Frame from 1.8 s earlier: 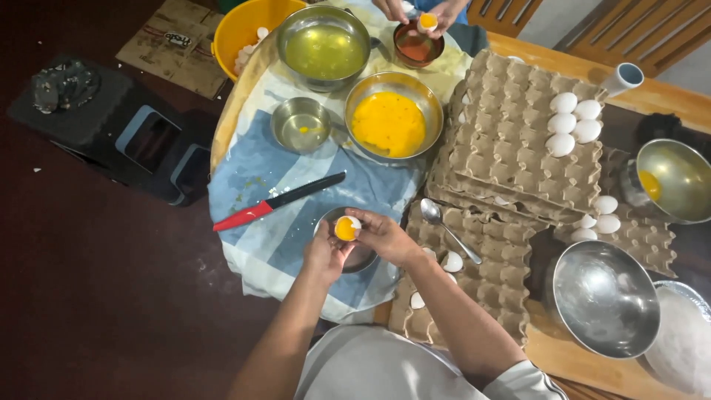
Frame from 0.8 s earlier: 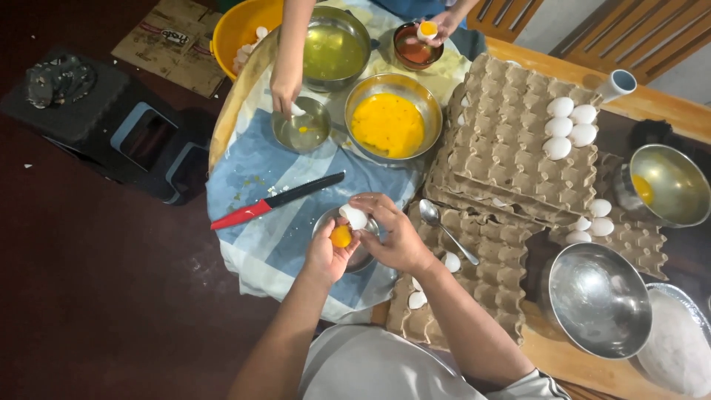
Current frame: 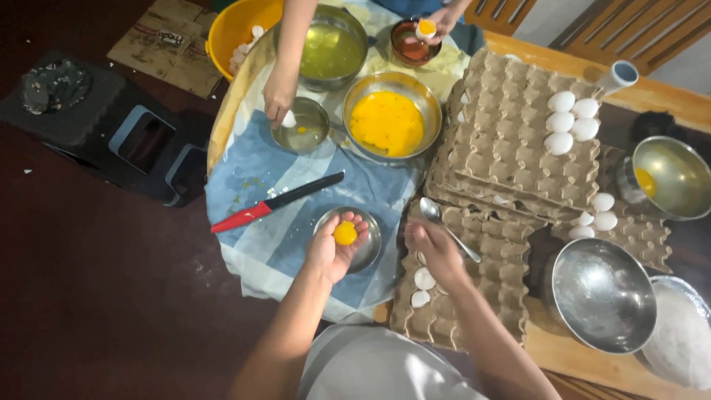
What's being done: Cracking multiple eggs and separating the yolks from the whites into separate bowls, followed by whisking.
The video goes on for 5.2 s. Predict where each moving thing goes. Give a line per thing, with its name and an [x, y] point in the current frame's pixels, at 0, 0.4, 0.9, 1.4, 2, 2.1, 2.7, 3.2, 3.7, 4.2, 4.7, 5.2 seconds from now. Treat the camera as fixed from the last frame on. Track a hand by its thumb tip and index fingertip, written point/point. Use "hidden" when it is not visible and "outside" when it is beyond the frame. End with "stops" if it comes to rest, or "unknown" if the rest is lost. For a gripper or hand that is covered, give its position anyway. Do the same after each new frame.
white eggshell half: [407, 245] [429, 256] stops
whole egg yolk: [345, 233] [349, 225] [375, 172] [379, 136] hidden hidden hidden hidden hidden hidden hidden hidden
left hand: [337, 214]/[351, 216] [341, 203]/[357, 206] [369, 156]/[384, 158] [376, 121]/[379, 122] [389, 115]/[381, 124] [393, 129]/[387, 130] [375, 141]/[383, 127] [396, 177]/[383, 151] [394, 126]/[411, 90] [351, 172]/[371, 153] [365, 165]/[379, 149] [356, 198]/[354, 171]
right hand: [415, 228]/[408, 221] [363, 212]/[351, 219] [389, 161]/[388, 161] [410, 185]/[391, 184] [403, 196]/[382, 194] [403, 199]/[382, 197] [420, 207]/[402, 202] [430, 204]/[409, 199] [441, 200]/[419, 195] [437, 195]/[417, 191] [436, 194]/[415, 191] [428, 131]/[409, 131]

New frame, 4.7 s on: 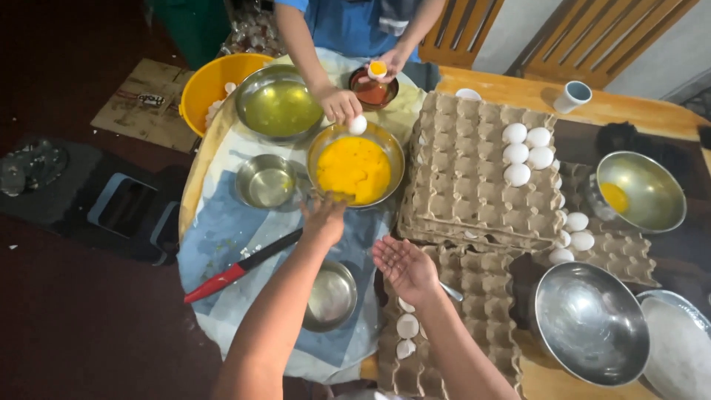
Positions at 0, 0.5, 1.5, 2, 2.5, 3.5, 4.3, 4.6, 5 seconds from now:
small steel bowl: [322, 294] [322, 294] [321, 296] [318, 292] [308, 277] [223, 164] [234, 80] [241, 64] [259, 64]
left hand: [331, 220]/[344, 201] [329, 251]/[324, 224] [306, 317]/[297, 314] [302, 317]/[287, 306] [285, 296]/[280, 282] [215, 197]/[210, 182] [226, 109]/[205, 89] [214, 92]/[209, 57] [230, 76]/[233, 54]
right hand: [405, 241]/[384, 239] [389, 179]/[371, 180] [361, 260]/[366, 240] [350, 300]/[353, 287] [355, 290]/[355, 276] [369, 307]/[364, 290] [366, 316]/[365, 298] [359, 317]/[361, 300] [359, 331]/[360, 311]

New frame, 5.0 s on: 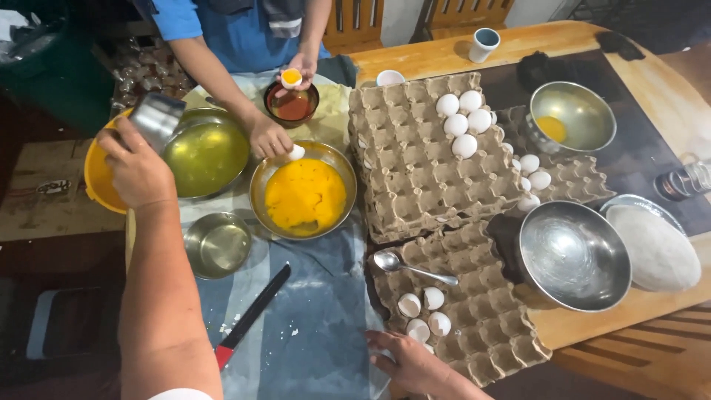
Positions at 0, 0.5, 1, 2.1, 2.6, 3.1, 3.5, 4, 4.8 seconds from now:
small steel bowl: [153, 122] [180, 223] [321, 331] [318, 347] stops
white egg: [464, 146] [464, 146] [464, 146] [464, 146] [464, 146] [467, 145] [489, 153] [393, 361] [300, 389]
left hand: [125, 146]/[118, 122] [200, 251]/[200, 240] [311, 353]/[308, 356] [429, 342]/[417, 304] [414, 351]/[397, 321] [415, 352]/[403, 327] [413, 350]/[400, 326] [386, 358]/[384, 335] [309, 384]/[279, 382]
right hand: [373, 357]/[366, 334] [381, 377]/[371, 349] outside/[356, 377] [490, 237]/[488, 206] [465, 159]/[457, 129] [465, 163]/[462, 134] [480, 169]/[499, 142] [403, 372]/[383, 351] [419, 267]/[418, 256]

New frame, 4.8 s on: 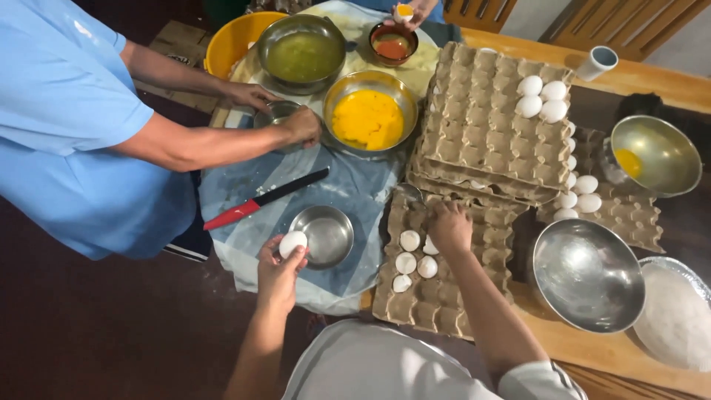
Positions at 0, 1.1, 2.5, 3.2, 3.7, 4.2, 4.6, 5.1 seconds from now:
metal spoon: [423, 206] [356, 239] hidden [448, 240] stops
white egg: [293, 244] [339, 237] [337, 231] [325, 239] [321, 232] [324, 229] [326, 228] [335, 229]
left hand: [302, 245]/[280, 238] [350, 239]/[332, 225] [334, 228]/[339, 226] [326, 238]/[330, 228] [322, 234]/[331, 224] [325, 226]/[334, 215] [329, 229]/[339, 218] [332, 229]/[334, 217]
right hand: [432, 216]/[436, 210] [378, 267]/[365, 246] [454, 266]/[456, 244] [327, 248]/[323, 225] [321, 241]/[329, 227] [327, 228]/[336, 224] [336, 232]/[339, 229] [356, 233]/[357, 230]

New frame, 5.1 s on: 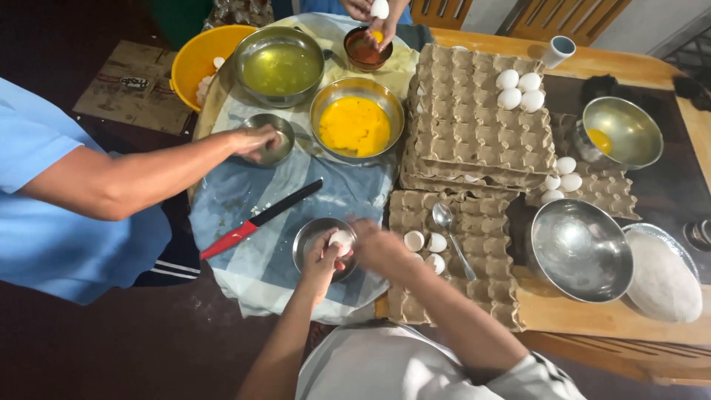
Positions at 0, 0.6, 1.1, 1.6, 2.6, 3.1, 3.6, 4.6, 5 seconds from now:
metal spoon: [452, 239] [448, 230] [363, 244] [343, 242] [411, 228] stops
left hand: [337, 242]/[336, 230] [331, 237]/[328, 226] [344, 240]/[335, 227] [342, 242]/[333, 228] [341, 248]/[340, 229] [333, 245]/[335, 225] [331, 250]/[337, 229] [320, 232]/[328, 229] [325, 228]/[332, 227]
right hand: [364, 244]/[363, 241] [453, 248]/[458, 241] [382, 271]/[370, 250] [378, 276]/[365, 255] [341, 244]/[338, 225] [336, 249]/[333, 229] [336, 241]/[337, 230] [333, 234]/[329, 220] [336, 227]/[331, 215]

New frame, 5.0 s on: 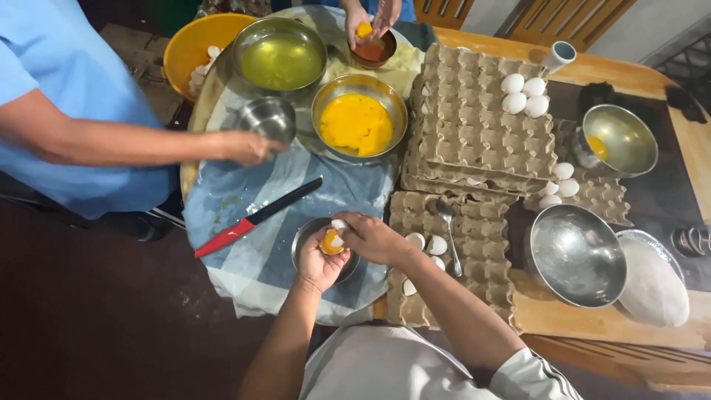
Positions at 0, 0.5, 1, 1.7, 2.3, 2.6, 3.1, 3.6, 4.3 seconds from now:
broken eggshell piece: [339, 226] [410, 216] [438, 223] [454, 227] stops
right hand: [340, 229]/[334, 216] [412, 223]/[407, 201] [437, 236]/[438, 213] [332, 262]/[334, 224] [334, 261]/[331, 231] [341, 254]/[339, 230] [340, 259]/[336, 233] [346, 256]/[338, 233] [341, 239]/[333, 226]

